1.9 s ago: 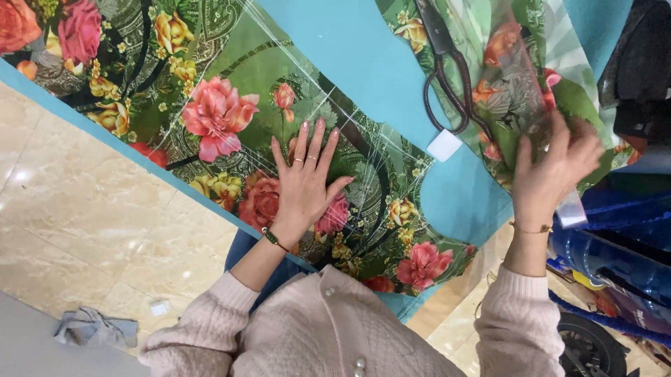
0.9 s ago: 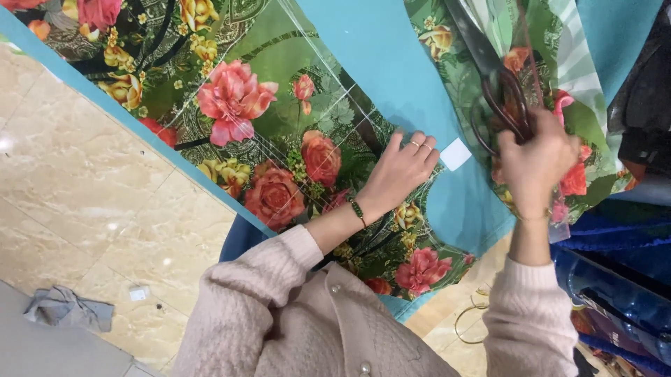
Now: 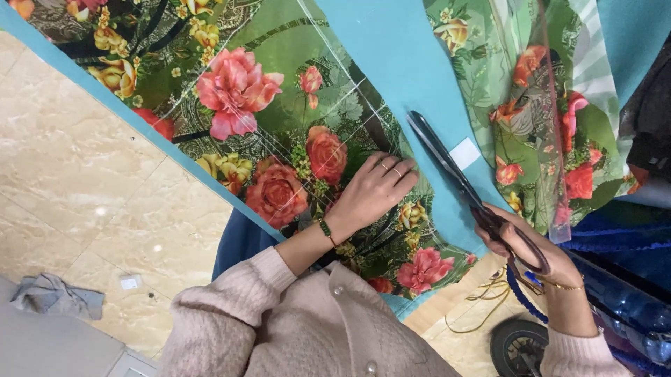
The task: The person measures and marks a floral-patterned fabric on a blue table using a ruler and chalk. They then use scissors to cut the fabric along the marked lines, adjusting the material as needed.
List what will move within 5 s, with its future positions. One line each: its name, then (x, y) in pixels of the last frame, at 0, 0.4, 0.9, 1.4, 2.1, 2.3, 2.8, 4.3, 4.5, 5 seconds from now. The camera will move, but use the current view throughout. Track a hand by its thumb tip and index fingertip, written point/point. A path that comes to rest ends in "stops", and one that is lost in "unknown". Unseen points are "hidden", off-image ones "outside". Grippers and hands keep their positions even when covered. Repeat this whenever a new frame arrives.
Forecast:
large black scissors: (472, 197) (442, 184) (431, 181) (433, 181) (427, 173) (426, 172) (424, 168) (509, 91) (510, 106) (510, 106)
left hand: (405, 175)/(413, 174) (410, 175)/(414, 174) (411, 175)/(410, 176) (412, 175)/(409, 175) (414, 175)/(408, 176) (413, 174)/(409, 176) (413, 174)/(409, 176) (340, 174)/(339, 139) (345, 179)/(344, 138) (342, 157)/(354, 112)
right hand: (502, 228)/(482, 241) (455, 208)/(429, 184) (434, 203)/(423, 175) (441, 207)/(427, 184) (436, 198)/(426, 179) (435, 193)/(422, 175) (433, 193)/(421, 176) (497, 126)/(533, 104) (473, 141)/(505, 121) (328, 172)/(347, 149)

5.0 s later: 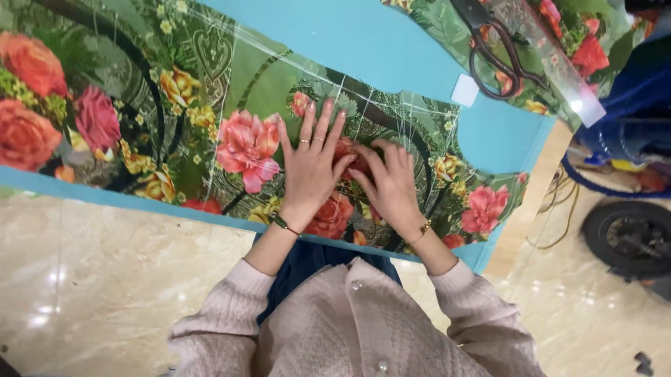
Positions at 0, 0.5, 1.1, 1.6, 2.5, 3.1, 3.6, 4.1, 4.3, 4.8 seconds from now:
clear plastic ruler: (545, 44) (545, 44) (545, 44) (545, 44) (585, 61) (582, 71) (565, 62) (516, 33) (504, 46) (524, 73)
loose floral fabric offcut: (535, 42) (535, 42) (535, 42) (535, 42) (535, 42) (560, 71) (552, 75) (508, 58) stops
left hand: (356, 154)/(347, 112) (343, 159)/(336, 117) (358, 139)/(347, 102) (358, 143)/(348, 110) (372, 192)/(365, 144) (396, 237)/(408, 196) (370, 228)/(361, 181) (254, 192)/(212, 163) (248, 191)/(205, 161) (220, 182)/(177, 156)
right hand: (352, 172)/(357, 145) (352, 161)/(363, 135) (355, 162)/(366, 137) (358, 161)/(367, 138) (512, 48)/(526, 38) (544, 46)/(552, 44) (547, 62)/(561, 62) (595, 92)/(583, 101) (548, 123)/(572, 110) (539, 168)/(564, 157)

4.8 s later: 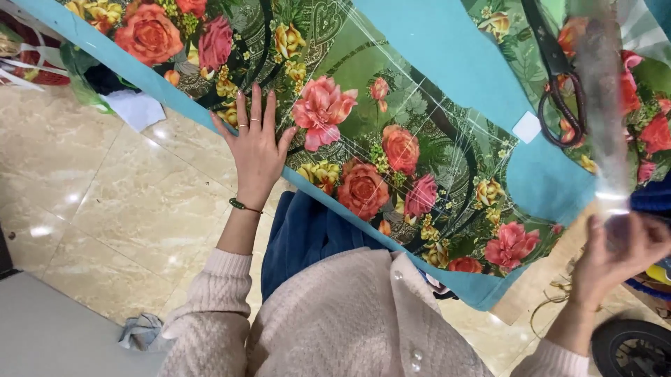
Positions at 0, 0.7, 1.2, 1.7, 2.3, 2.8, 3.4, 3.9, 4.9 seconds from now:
clear plastic ruler: (608, 105) (389, 159) (375, 171) (377, 164) (379, 164) (379, 164) (382, 165) (363, 173) (377, 172)
left hand: (297, 125)/(273, 90) (284, 106)/(257, 73) (320, 135)/(296, 104) (336, 138)/(299, 105) (337, 138)/(302, 105) (337, 137)/(302, 104) (363, 157)/(331, 130) (433, 249)/(428, 245) (435, 242)/(429, 239)
right hand: (588, 214)/(615, 212) (483, 265)/(508, 244) (467, 262)/(486, 244) (471, 259)/(485, 242) (475, 258)/(487, 244) (474, 258)/(487, 243) (478, 263)/(488, 247) (493, 283)/(504, 264) (491, 278)/(503, 262)

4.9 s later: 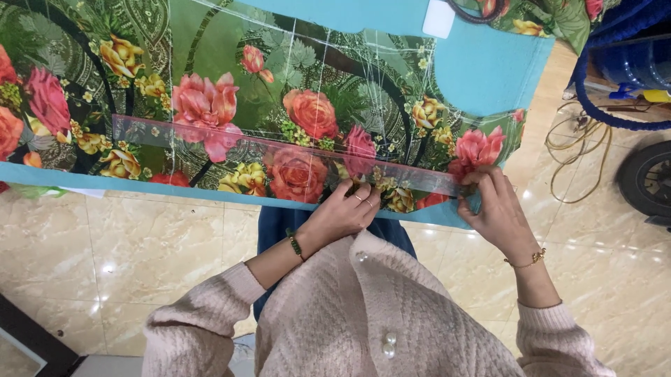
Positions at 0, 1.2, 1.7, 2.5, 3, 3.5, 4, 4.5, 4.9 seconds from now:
clear plastic ruler: (288, 157) (289, 154) (289, 153) (296, 156) (293, 156) (290, 153) (293, 157) (299, 160) (301, 165)
left hand: (380, 200)/(375, 198) (384, 213)/(380, 187) (362, 202)/(354, 172) (337, 204)/(318, 165) (300, 184)/(271, 154) (300, 177)/(270, 152) (297, 163)/(256, 153) (301, 157)/(229, 142) (301, 158)/(226, 145)
right hand: (462, 201)/(465, 181) (458, 201)/(461, 178) (457, 199)/(459, 176) (458, 202)/(458, 175) (458, 202)/(458, 175) (456, 199)/(457, 172) (457, 160)/(461, 137) (430, 36)/outside (424, 37)/(438, 8)

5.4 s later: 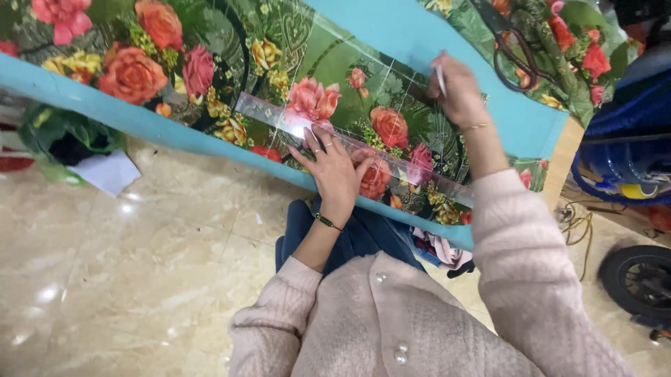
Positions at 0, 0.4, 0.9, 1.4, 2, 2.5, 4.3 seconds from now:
clear plastic ruler: (362, 152) (357, 153) (358, 151) (358, 151) (357, 150) (357, 154) (380, 166)
white square tailor's chalk: (440, 80) (403, 87) (402, 84) (403, 85) (405, 89) (386, 193) hidden
chalk-marked floral fabric panel: (312, 99) (312, 99) (312, 99) (313, 98) (313, 98) (298, 100) (301, 106)
left hand: (377, 158)/(324, 129) (376, 160)/(326, 132) (377, 159)/(327, 133) (378, 158)/(326, 134) (378, 159)/(327, 133) (354, 156)/(314, 138) (342, 150)/(292, 151)
right hand: (440, 54)/(430, 66) (391, 66)/(394, 68) (390, 61)/(393, 63) (391, 60)/(396, 61) (392, 62)/(398, 66) (351, 185)/(349, 186) (356, 149)/(354, 145)

